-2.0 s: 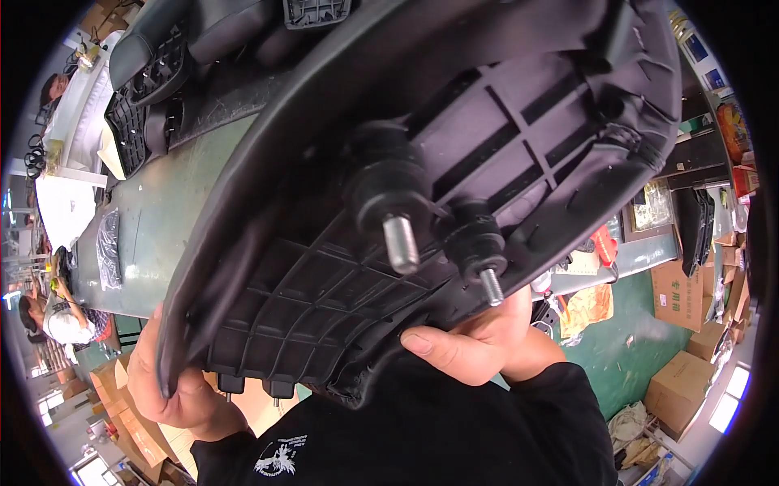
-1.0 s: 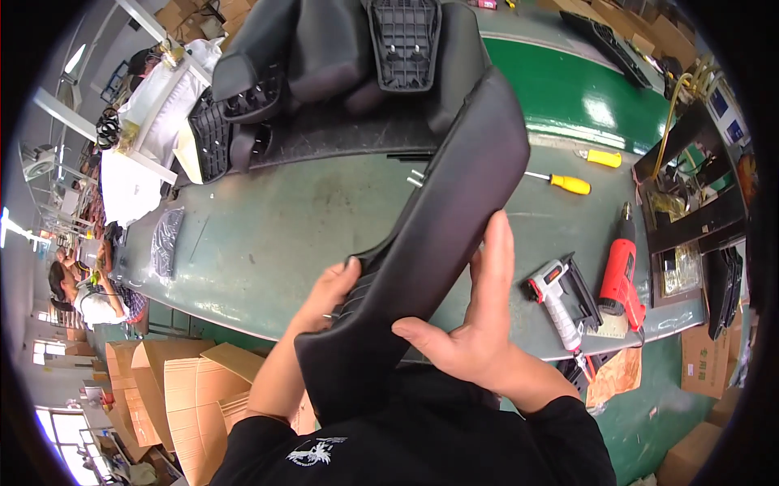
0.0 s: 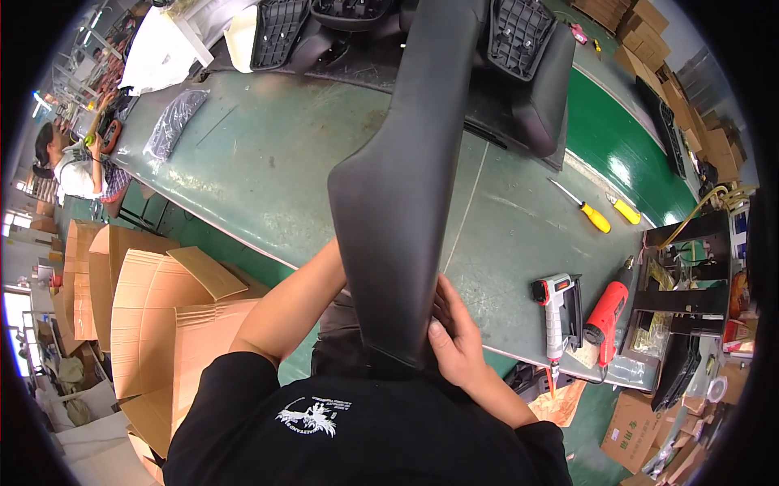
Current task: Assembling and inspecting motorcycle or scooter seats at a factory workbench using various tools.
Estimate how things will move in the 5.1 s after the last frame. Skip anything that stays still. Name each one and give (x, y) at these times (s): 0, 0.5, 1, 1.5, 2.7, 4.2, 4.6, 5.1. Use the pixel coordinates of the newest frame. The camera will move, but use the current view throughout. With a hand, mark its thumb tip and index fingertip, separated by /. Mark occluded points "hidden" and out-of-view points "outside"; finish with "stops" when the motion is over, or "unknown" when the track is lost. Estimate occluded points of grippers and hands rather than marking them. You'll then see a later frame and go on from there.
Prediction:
black motorcycle seat: (408, 182) (459, 206) (468, 216) (499, 229) (590, 243) (171, 157) (225, 126) (225, 126)
left hand: (372, 163)/(394, 177) (373, 188)/(390, 182) (389, 239)/(401, 213) (419, 297)/(424, 244) (421, 285)/(441, 212) (187, 206)/(186, 213) (298, 193)/(290, 171) (400, 240)/(409, 226)
right hand: (426, 325)/(442, 276) (482, 283)/(501, 245) (486, 291)/(493, 264) (517, 291)/(518, 267) (536, 297)/(568, 268) (487, 298)/(495, 273) (632, 339)/(641, 335) (631, 313)/(649, 311)

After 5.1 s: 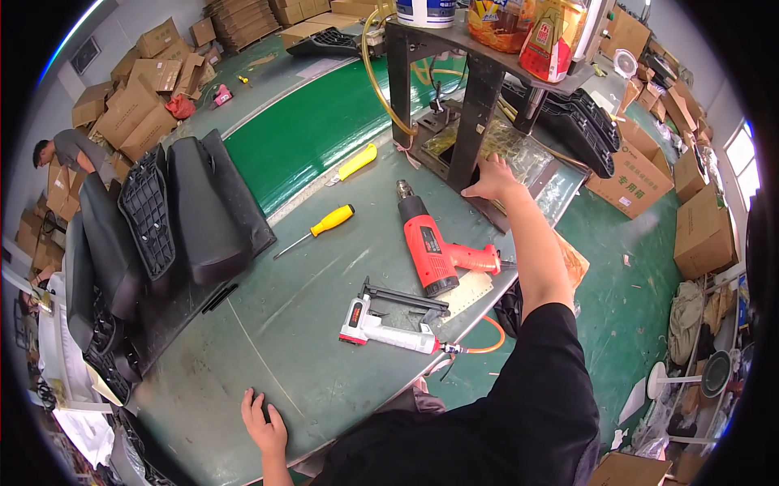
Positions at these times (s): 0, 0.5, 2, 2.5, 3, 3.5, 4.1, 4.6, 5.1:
black smartphone: (452, 159) (489, 178) (490, 181) (489, 180) (492, 181) (483, 176) (496, 179) (490, 170) (487, 177)
right hand: (468, 194)/(481, 163) (501, 206)/(504, 167) (498, 197)/(497, 159) (499, 192)/(494, 157) (491, 191)/(499, 157) (484, 192)/(500, 169) (504, 201)/(516, 170) (493, 187)/(506, 162) (485, 189)/(497, 163)

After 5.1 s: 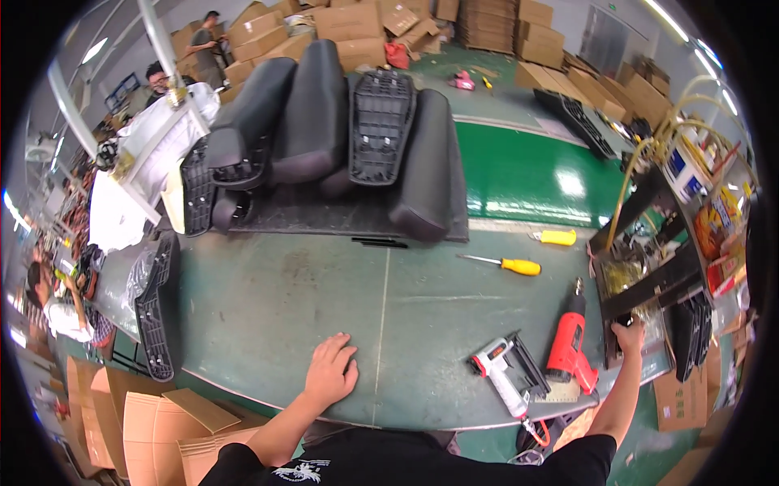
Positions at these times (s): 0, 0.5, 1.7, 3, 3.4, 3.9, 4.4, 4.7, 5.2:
black motorcycle seat: (250, 115) (250, 115) (250, 115) (225, 243) (352, 325) (380, 337) (380, 330) (383, 325) (365, 343)
left hand: (351, 364)/(352, 350) (356, 361)/(354, 348) (237, 160)/(244, 119) (210, 381)/(204, 358) (234, 406)/(226, 378) (231, 388)/(227, 358) (248, 392)/(257, 370) (252, 390)/(260, 367) (212, 399)/(228, 362)
right hand: (615, 328)/(633, 315) (615, 332)/(624, 326) (387, 352)/(385, 343) (358, 321)/(355, 305) (412, 341)/(379, 319) (448, 358)/(415, 332) (423, 374)/(435, 315) (423, 362)/(434, 314) (476, 342)/(454, 317)

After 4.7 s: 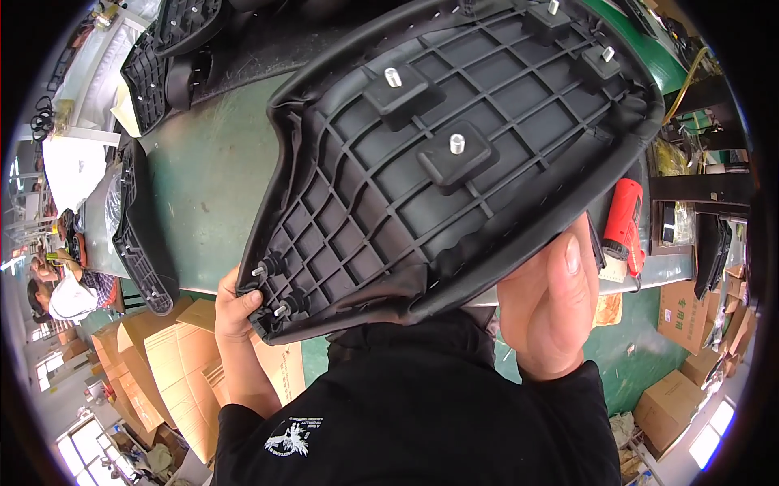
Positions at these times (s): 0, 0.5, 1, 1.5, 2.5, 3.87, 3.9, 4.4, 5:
black motorcycle seat: (432, 170) (400, 203) (401, 218) (378, 221) (332, 221) (365, 202) (367, 203) (395, 256) (380, 275)
left hand: (257, 298)/(260, 259) (208, 342)/(216, 273) (165, 332)/(212, 263) (192, 306)/(224, 236) (238, 290)/(271, 253) (229, 262)/(258, 247) (224, 262)/(252, 244) (178, 303)/(197, 288) (181, 306)/(199, 303)
right hand: (567, 248)/(534, 154) (588, 205)/(552, 162) (601, 231)/(584, 178) (577, 192)/(531, 160) (375, 207)/(397, 105) (424, 248)/(426, 230) (427, 257)/(429, 238) (443, 302)/(435, 286) (462, 301)/(459, 291)

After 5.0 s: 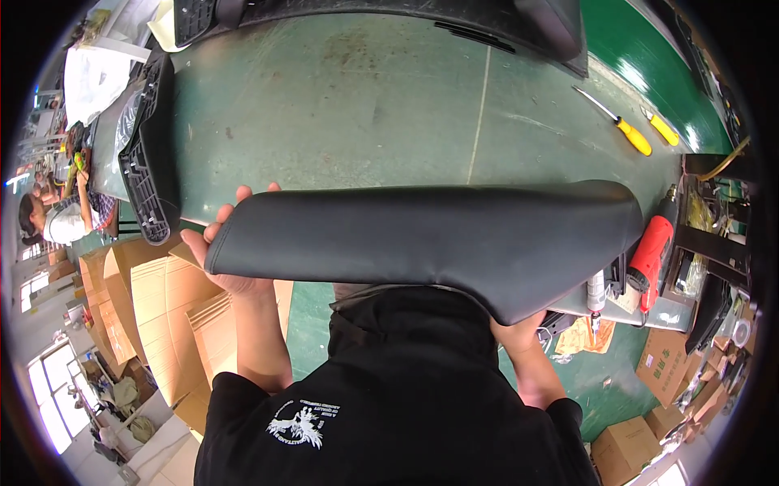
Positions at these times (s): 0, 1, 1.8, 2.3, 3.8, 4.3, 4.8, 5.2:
black motorcycle seat: (438, 243) (444, 195) (411, 246) (395, 307) (234, 259) (292, 245) (358, 185) (367, 181)
left hand: (180, 237)/(204, 236) (206, 226)/(224, 211) (374, 324)/(333, 217) (231, 338)/(249, 163) (113, 272)/(138, 154) (139, 307)/(151, 163) (236, 284)/(290, 206) (343, 325)/(301, 223)
right hand: (491, 292)/(492, 281) (507, 230)/(504, 205) (439, 275)/(442, 242) (520, 418)/(653, 175) (342, 375)/(346, 329) (381, 353)/(386, 281) (389, 294)/(382, 276) (402, 284)/(418, 261)

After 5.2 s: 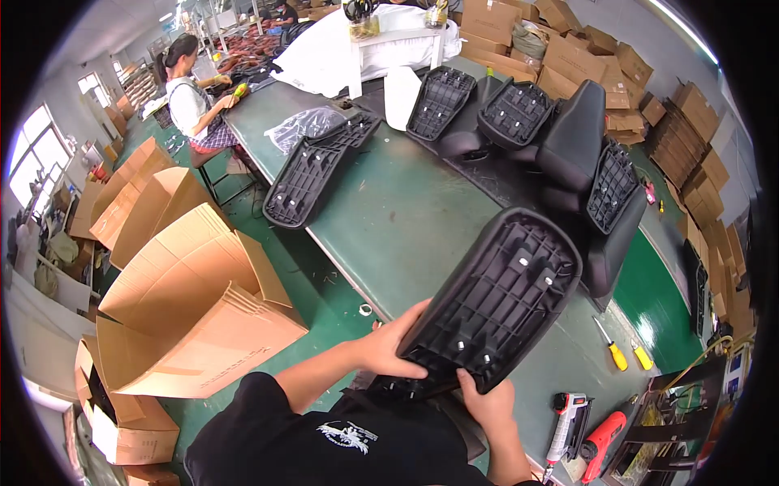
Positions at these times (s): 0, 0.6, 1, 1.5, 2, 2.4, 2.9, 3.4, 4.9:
black motorcycle seat: (487, 304) (491, 333) (479, 340) (472, 338) (485, 336) (507, 356) (512, 364) (515, 359) (513, 372)
left hand: (424, 370)/(435, 302) (484, 326)/(481, 292) (460, 330)/(464, 306) (439, 324)/(433, 320) (446, 325)/(448, 333) (473, 364)/(476, 365) (482, 365)/(483, 375) (487, 365)/(486, 375) (489, 371)/(487, 378)
right hand: (458, 374)/(470, 367) (486, 365)/(476, 392) (475, 373)/(465, 398) (465, 371)/(469, 391) (459, 388)/(489, 387) (458, 403)/(488, 380) (465, 404)/(485, 391) (478, 388)/(561, 341) (483, 406)/(495, 394)

